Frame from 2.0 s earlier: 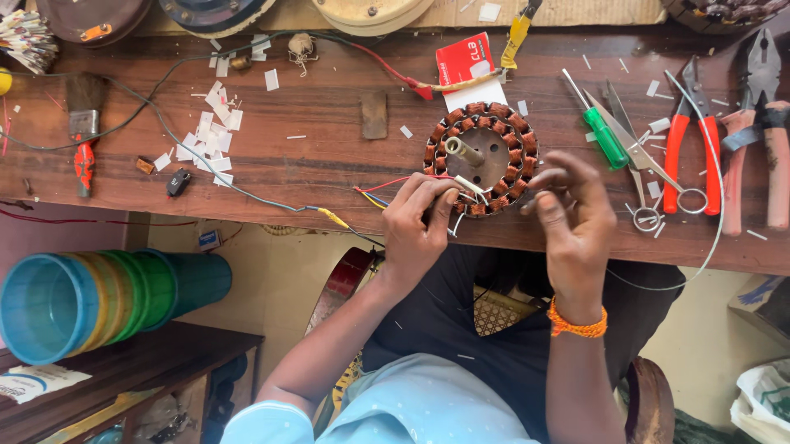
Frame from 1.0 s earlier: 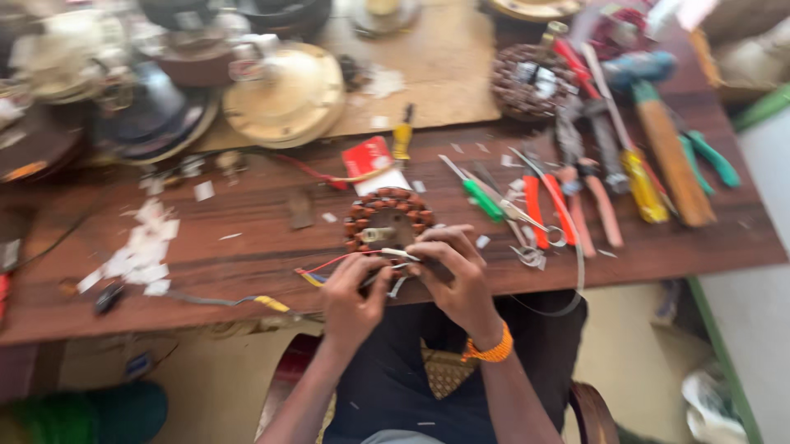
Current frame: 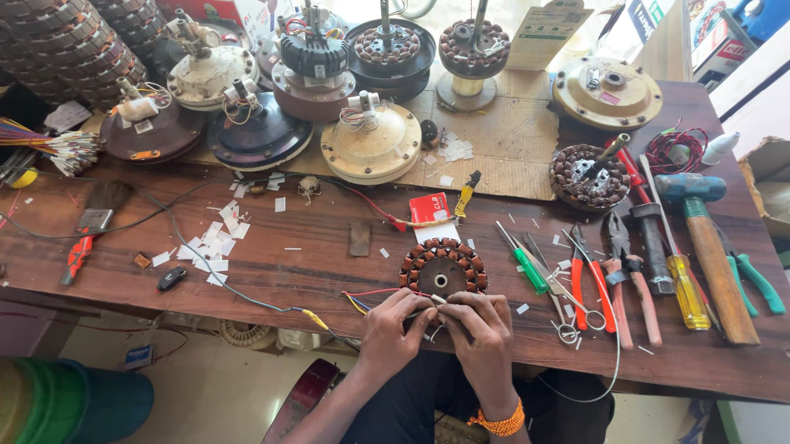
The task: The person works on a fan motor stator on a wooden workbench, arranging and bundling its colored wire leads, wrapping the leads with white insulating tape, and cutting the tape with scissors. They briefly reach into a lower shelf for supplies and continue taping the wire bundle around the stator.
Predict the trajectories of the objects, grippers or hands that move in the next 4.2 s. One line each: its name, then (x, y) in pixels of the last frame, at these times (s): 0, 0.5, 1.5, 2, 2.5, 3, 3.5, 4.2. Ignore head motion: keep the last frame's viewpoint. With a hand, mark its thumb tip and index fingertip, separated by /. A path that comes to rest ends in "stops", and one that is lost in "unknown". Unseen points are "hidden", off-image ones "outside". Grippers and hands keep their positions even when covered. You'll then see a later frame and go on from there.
left hand: (431, 312)/(429, 305) (417, 330)/(415, 315) (409, 349)/(422, 324) (411, 342)/(426, 320) (419, 343)/(423, 325) (407, 342)/(427, 316) (420, 333)/(433, 308) (411, 334)/(427, 317)
right hand: (442, 313)/(444, 301) (440, 326)/(443, 318) (438, 331)/(441, 320) (438, 331)/(441, 321) (440, 328)/(445, 318) (437, 329)/(442, 317) (437, 325)/(442, 314) (437, 331)/(443, 322)

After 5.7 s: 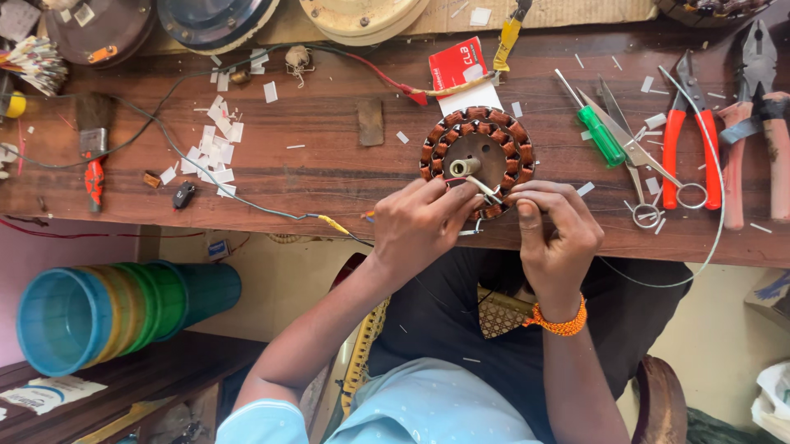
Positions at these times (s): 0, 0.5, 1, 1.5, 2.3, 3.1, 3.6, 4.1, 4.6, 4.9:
left hand: (479, 203)/(476, 187) (474, 238)/(474, 217) (460, 231)/(484, 201) (441, 223)/(461, 200) (462, 220)/(460, 207) (456, 216)/(458, 200) (457, 217)/(462, 208) (450, 232)/(447, 213) (448, 236)/(446, 223) (449, 238)/(446, 224)
right hand: (515, 193)/(518, 191) (494, 215)/(486, 201) (486, 217)/(491, 208) (478, 213)/(485, 205) (475, 219)/(472, 209) (474, 217)/(475, 206) (474, 216)/(479, 204) (473, 222)/(476, 213) stops

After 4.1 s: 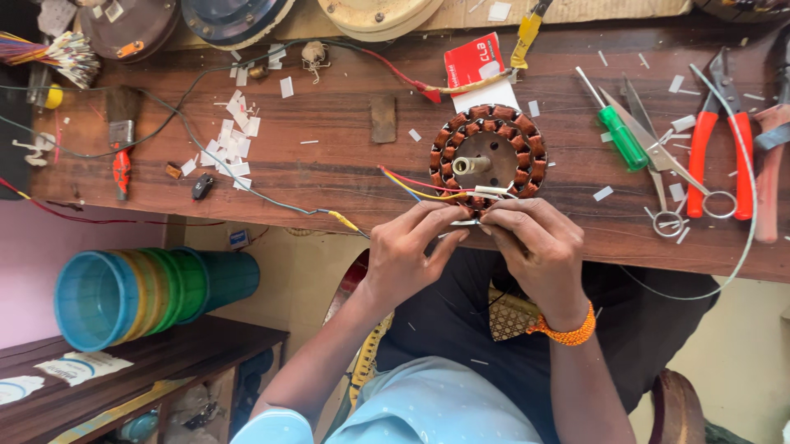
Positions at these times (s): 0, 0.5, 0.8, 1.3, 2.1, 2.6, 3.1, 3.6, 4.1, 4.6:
left hand: (462, 232)/(460, 212) (461, 235)/(459, 223) (462, 238)/(459, 224) (470, 230)/(467, 215) (498, 228)/(504, 208) (492, 205)/(492, 190) (490, 205)/(495, 191) (484, 212)/(481, 195) (471, 219)/(483, 205) (484, 220)/(487, 203)
right hand: (486, 222)/(490, 213) (487, 226)/(489, 215) (487, 227)/(489, 218) (501, 219)/(508, 206) (521, 203)/(521, 194) (519, 193)/(520, 180) (524, 188)/(523, 173) (529, 189)/(526, 175) (528, 198)/(528, 188) (683, 187)/(704, 174)

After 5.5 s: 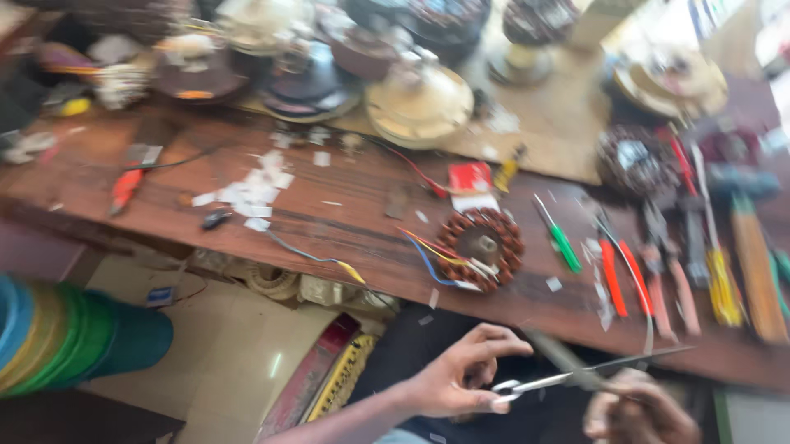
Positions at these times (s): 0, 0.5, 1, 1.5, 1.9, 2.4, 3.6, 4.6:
steel scissors: (578, 375) (462, 443) (471, 405) (456, 431) outside outside (596, 437) (547, 408)
piece of white insulating tape: hidden hidden hidden hidden hidden hidden (486, 366) (554, 360)
left hand: (508, 413)/(524, 355) outside/(463, 397) (436, 367)/(451, 356) (452, 401)/(465, 384) (446, 412)/(456, 392) (536, 373)/(543, 368) (493, 370)/(502, 343) (548, 347)/(552, 345)
right hand: (628, 404)/(615, 383) outside (467, 441)/(468, 424) outside outside outside (526, 414)/(524, 383) outside/(499, 432)

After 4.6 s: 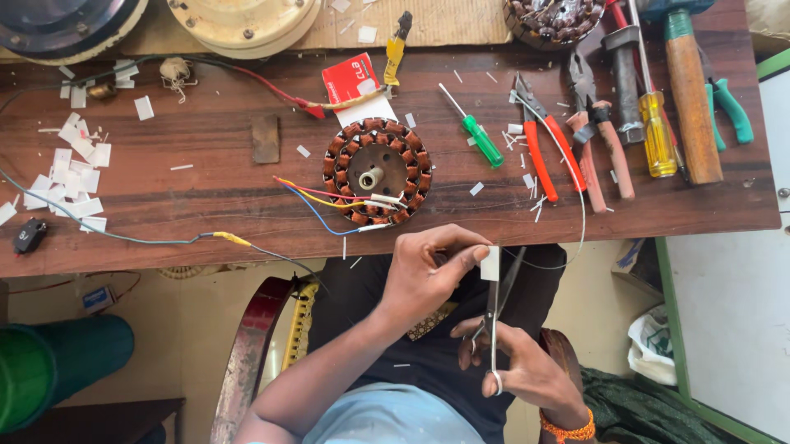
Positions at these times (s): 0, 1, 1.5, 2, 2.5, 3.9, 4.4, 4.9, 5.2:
copper-wound fan stator with colored leads: (377, 171) (377, 171) (377, 171) (377, 171) (377, 171) (375, 171) (388, 163) stops
steel scissors: (492, 308) (495, 303) (497, 287) (501, 292) (513, 308) (541, 131) stops
piece of white insulating tape: (490, 263) (488, 252) (499, 256) (498, 265) (495, 261) (419, 197) (398, 189) stops
left hand: (482, 252)/(486, 247) (482, 236)/(481, 234) (492, 242)/(495, 241) (494, 248)/(493, 253) (492, 242)/(492, 247) (366, 214)/(358, 198) (373, 205)/(373, 175) (380, 207)/(387, 183) (383, 211)/(383, 183)
right hand: (481, 394)/(456, 336) (488, 378)/(482, 362) (485, 378)/(468, 350) (488, 382)/(467, 334) (499, 376)/(492, 356) (441, 189)/(428, 179) (408, 181)/(412, 109) (404, 187)/(400, 131) (401, 187)/(398, 131)

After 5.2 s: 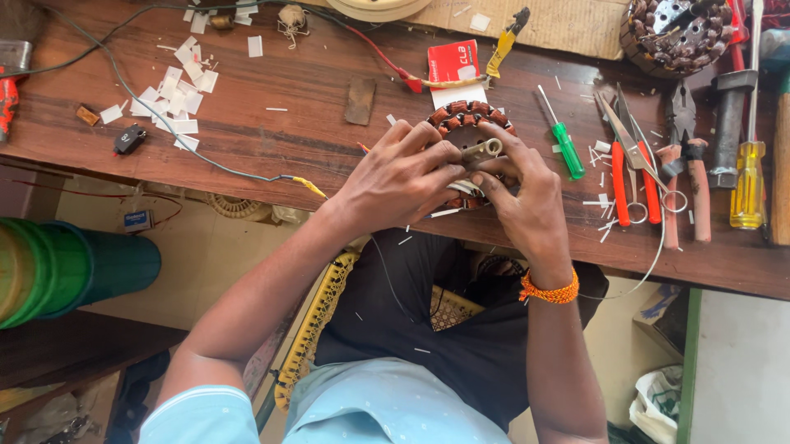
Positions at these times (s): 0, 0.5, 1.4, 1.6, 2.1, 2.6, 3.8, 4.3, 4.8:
left hand: (451, 196)/(459, 168) (445, 197)/(447, 175) (453, 206)/(466, 178) (455, 202)/(475, 176) (449, 203)/(459, 180) (452, 198)/(463, 172) (438, 200)/(456, 181) (441, 199)/(460, 178) (446, 199)/(476, 175)
right hand: (474, 177)/(487, 122) (490, 168)/(515, 128) (476, 188)/(478, 176) (480, 184)/(481, 173) (485, 185)/(482, 172) (482, 186)/(479, 173) (472, 190)/(473, 167) (475, 186)/(508, 133) (473, 182)/(482, 147)

